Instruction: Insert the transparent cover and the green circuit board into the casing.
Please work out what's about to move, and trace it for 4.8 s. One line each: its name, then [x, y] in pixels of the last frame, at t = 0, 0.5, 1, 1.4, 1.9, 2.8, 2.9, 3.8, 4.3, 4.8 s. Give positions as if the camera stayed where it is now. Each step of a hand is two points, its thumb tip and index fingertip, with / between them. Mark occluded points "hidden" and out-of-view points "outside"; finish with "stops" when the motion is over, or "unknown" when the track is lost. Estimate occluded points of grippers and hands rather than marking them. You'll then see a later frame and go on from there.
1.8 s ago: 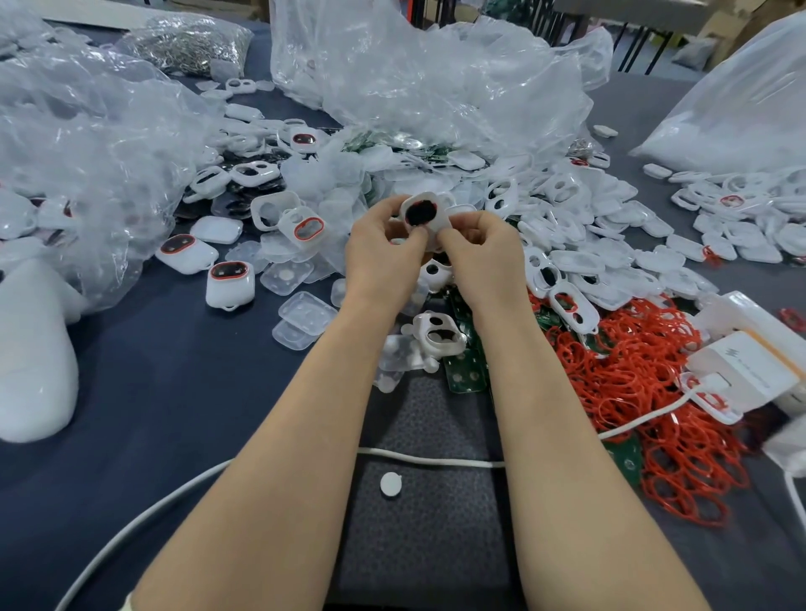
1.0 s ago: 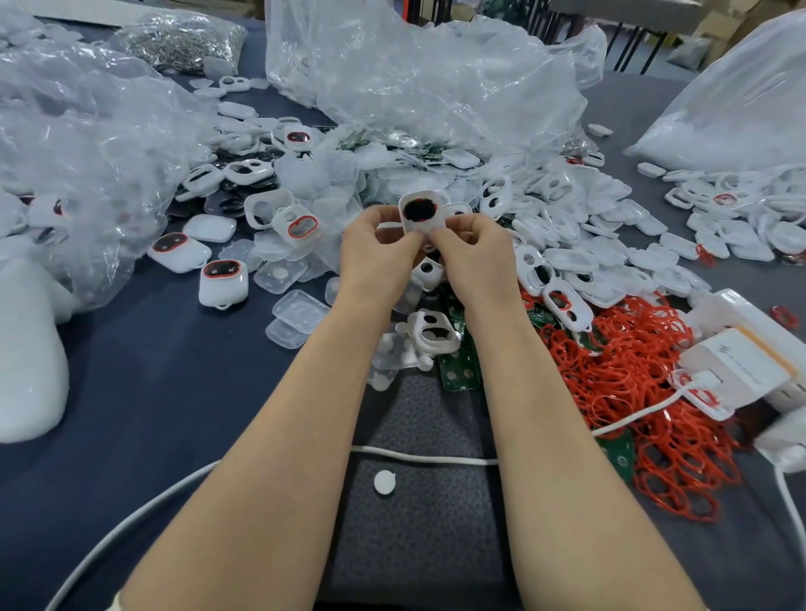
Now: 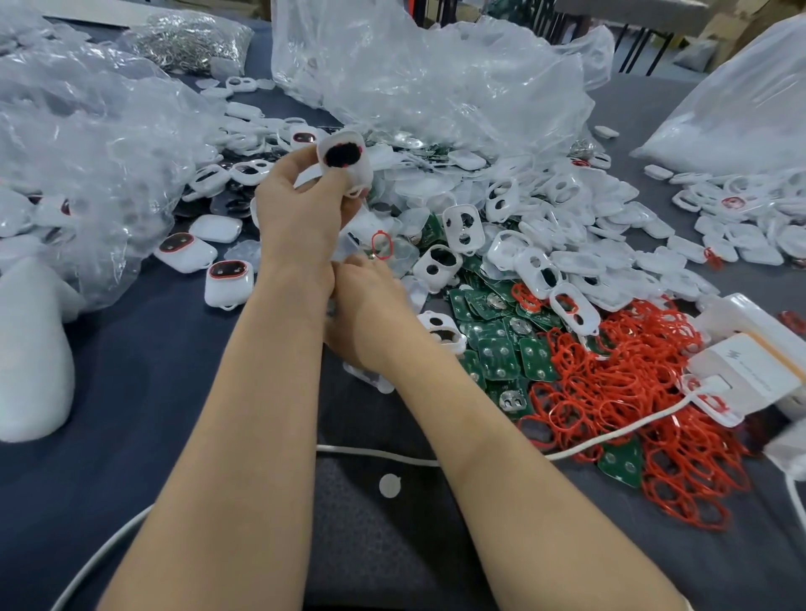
white casing with dark window: [344, 161] [430, 231] [434, 243] [431, 248] [438, 254] [437, 239] [436, 239] [436, 236] stops
transparent cover: [415, 255] [467, 229] [465, 223] [455, 229] [441, 246] [437, 235] [436, 235] [436, 232] stops
left hand: [352, 164]/[333, 144] [423, 241]/[420, 215] [419, 226]/[428, 225] [397, 204]/[431, 231] [404, 199]/[441, 231] [438, 234]/[433, 219] [438, 227]/[433, 219] [425, 219]/[432, 220] [420, 225]/[428, 218] [418, 224]/[427, 215]
right hand: [315, 302]/[318, 290] [481, 227]/[493, 201] [474, 218]/[485, 205] [473, 205]/[481, 197] [447, 224]/[448, 217] [469, 223]/[456, 215] [466, 223]/[454, 215] [445, 218]/[453, 213] [451, 224]/[453, 208] [445, 218]/[447, 209]

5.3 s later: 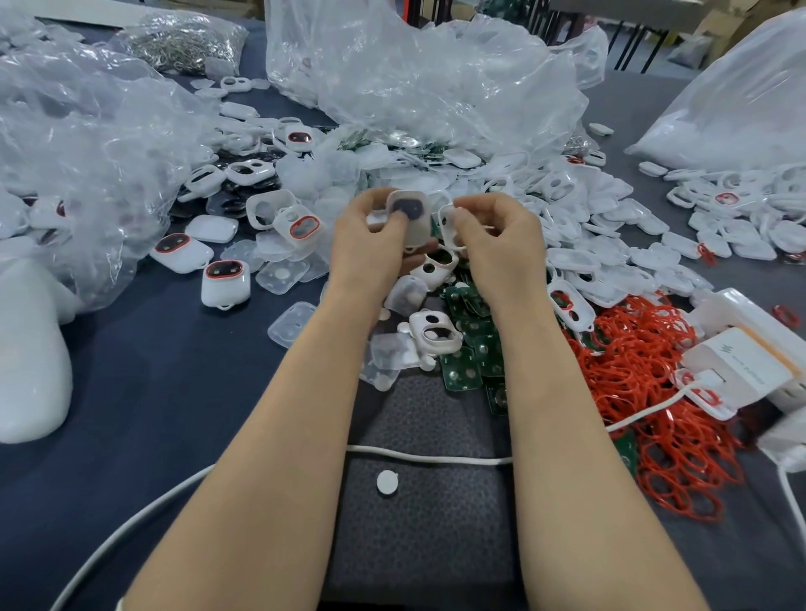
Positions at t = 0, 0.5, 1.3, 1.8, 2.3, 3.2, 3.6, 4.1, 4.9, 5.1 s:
white casing with dark window: [408, 219] [382, 210] [404, 217] [410, 222] [415, 225] [428, 243] stops
transparent cover: [408, 218] [382, 209] [404, 214] [410, 219] [415, 224] hidden hidden hidden hidden hidden
green circuit board: hidden hidden [460, 251] [460, 220] [470, 211] [434, 229] stops
left hand: [401, 213]/[403, 197] [377, 206]/[368, 193] [387, 199]/[400, 197] [390, 202]/[406, 203] [401, 205]/[411, 208] [400, 192]/[433, 217] [400, 190]/[433, 217] [400, 191]/[434, 218] [401, 193]/[427, 216] [417, 208]/[428, 218]
right hand: [457, 208]/[455, 202] [457, 277]/[451, 273] [450, 249]/[461, 234] [466, 215]/[458, 189] [464, 216]/[467, 185] [447, 219]/[439, 205] stops

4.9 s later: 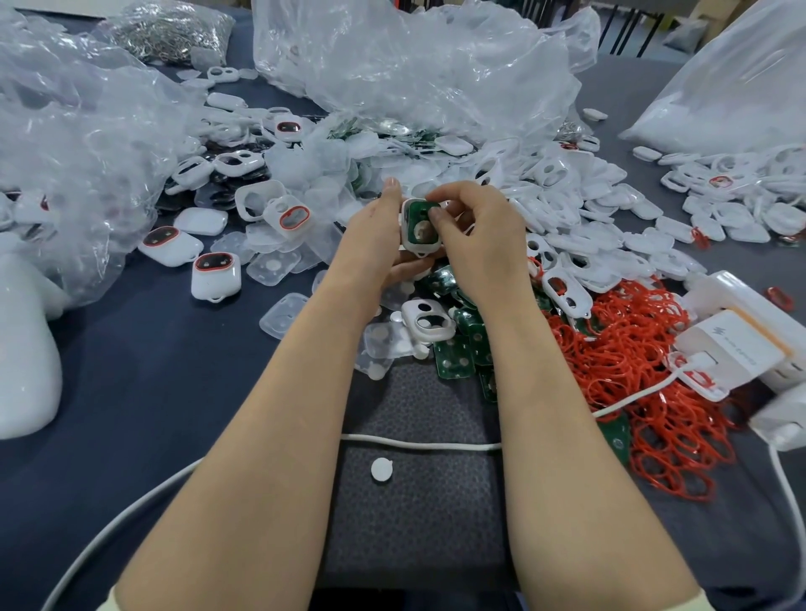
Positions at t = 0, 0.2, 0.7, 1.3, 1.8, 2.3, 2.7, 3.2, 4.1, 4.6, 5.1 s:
white casing with dark window: [419, 228] [422, 227] [422, 216] [429, 220] [426, 219] [424, 222] [426, 213] [525, 150] [516, 167] [396, 216] [382, 208]
green circuit board: [422, 223] [422, 222] [422, 210] [427, 212] [424, 213] [422, 215] [424, 208] [526, 147] [514, 161] [396, 212] [381, 204]
white back cover: hidden hidden hidden hidden hidden hidden hidden hidden [581, 142] [441, 190] [412, 199]
left hand: [391, 181]/[419, 204] [408, 196]/[419, 206] [421, 217]/[421, 193] [428, 228]/[434, 196] [431, 221]/[434, 191] [430, 224]/[437, 199] [431, 217]/[435, 192] [526, 154]/[527, 127] [517, 168]/[512, 145] [396, 215]/[392, 195] [368, 200]/[377, 189]
right hand: [437, 207]/[426, 195] [437, 208]/[428, 191] [433, 204]/[433, 198] [437, 205]/[433, 202] [439, 200]/[433, 199] [440, 201]/[433, 202] [445, 191]/[441, 193] [599, 158]/[583, 154] [593, 142]/[602, 126] [449, 188]/[452, 180] [425, 194]/[423, 179]

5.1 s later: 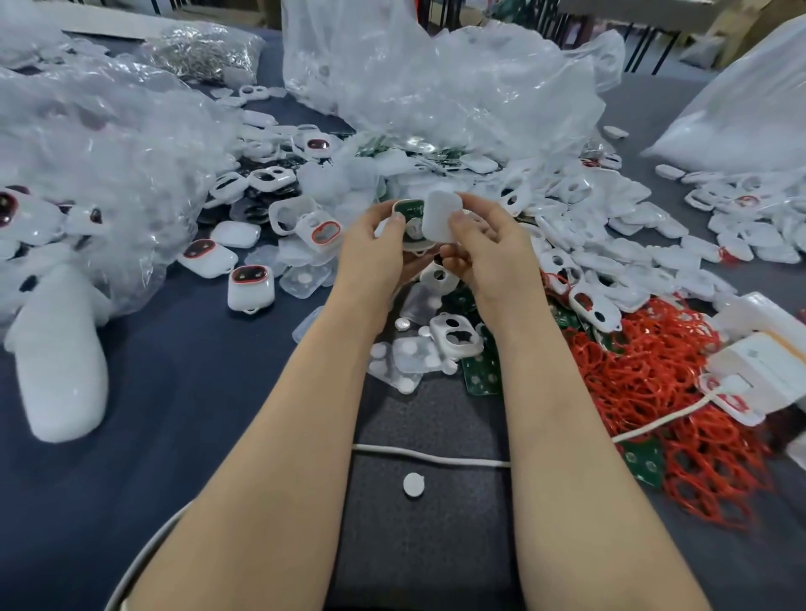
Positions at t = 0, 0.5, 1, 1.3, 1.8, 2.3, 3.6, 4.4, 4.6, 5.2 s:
white back cover: [441, 217] [447, 204] [470, 222] [460, 217] [461, 231] [444, 228] [447, 234] [446, 233] [468, 223] [461, 210]
left hand: [397, 216]/[405, 206] [397, 210]/[407, 207] [396, 210]/[402, 201] [417, 217]/[403, 201] [419, 227]/[406, 200] [418, 231]/[417, 201] [397, 210]/[420, 205] [413, 222]/[411, 205] stops
right hand: [454, 212]/[453, 197] [456, 212]/[457, 180] [484, 210]/[473, 200] [477, 214]/[477, 197] [458, 218]/[438, 204] [450, 218]/[433, 190] [419, 228]/[428, 212] [421, 230]/[423, 221] [470, 230]/[447, 197] [463, 213]/[475, 193]

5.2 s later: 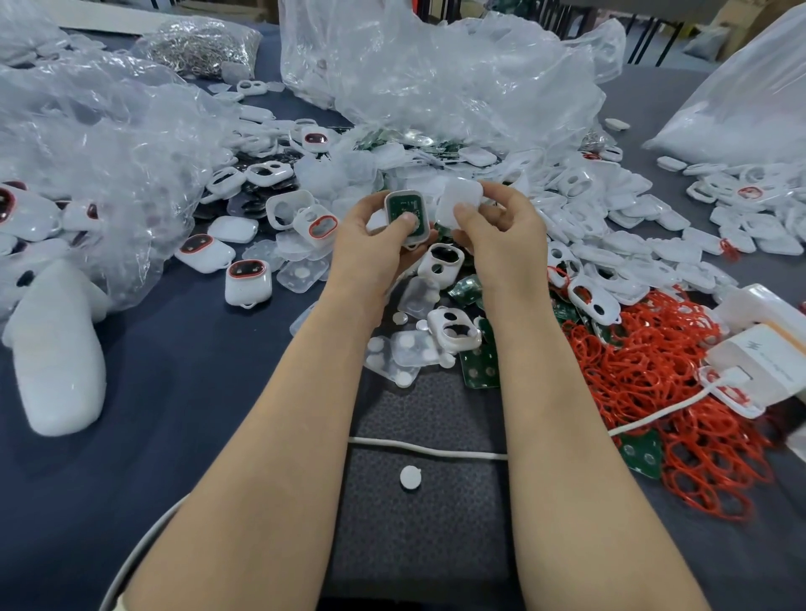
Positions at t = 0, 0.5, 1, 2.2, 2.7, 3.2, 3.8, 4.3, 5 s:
white casing with dark window: [407, 217] [411, 214] [410, 213] [425, 216] [425, 212] [410, 208] [410, 217] [426, 220] [428, 225]
green circuit board: [405, 214] [411, 211] [410, 211] [425, 211] [424, 207] [410, 205] [406, 211] hidden hidden
white back cover: [458, 203] [464, 210] [458, 224] [463, 230] [466, 227] [463, 215] [431, 211] [426, 215] [428, 220]
left hand: [408, 217]/[400, 194] [401, 212]/[407, 194] [401, 213]/[402, 194] [420, 224]/[425, 196] [422, 220]/[421, 192] [395, 201]/[407, 189] [390, 197]/[415, 195] [423, 208]/[426, 190] [408, 213]/[425, 199]
right hand: [461, 206]/[473, 185] [477, 210]/[482, 177] [436, 214]/[436, 210] [431, 214]/[443, 218] [435, 211]/[444, 218] [482, 209]/[488, 176] [445, 207]/[445, 187] [439, 211]/[437, 201] [433, 209]/[436, 205]

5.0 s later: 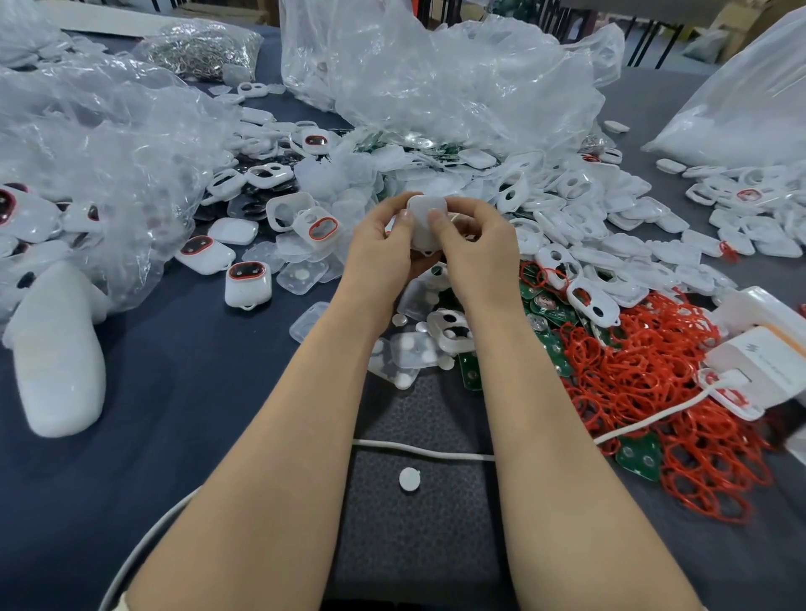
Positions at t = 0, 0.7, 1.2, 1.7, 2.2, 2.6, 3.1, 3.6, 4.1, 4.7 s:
white casing with dark window: [427, 227] [437, 231] [434, 237] [414, 234] [404, 224] [417, 226] [419, 238] [420, 239] [410, 229] [420, 237]
white back cover: [427, 222] [437, 226] [434, 234] [414, 230] [404, 220] [417, 222] [419, 234] [420, 235] [410, 225] [420, 233]
left hand: [408, 215]/[424, 201] [425, 215]/[436, 197] [423, 210]/[425, 214] [391, 210]/[400, 210] [381, 203]/[389, 200] [400, 203]/[408, 199] [415, 215]/[412, 211] [412, 217]/[408, 215] [400, 210]/[396, 206] [418, 215]/[413, 212]
right hand: [432, 211]/[436, 207] [456, 202]/[444, 213] [431, 211]/[423, 214] [417, 209]/[414, 202] [413, 222]/[415, 206] [426, 217]/[418, 217] [429, 211]/[418, 212] [432, 215]/[419, 212] [422, 225]/[418, 236] [429, 224]/[428, 226]

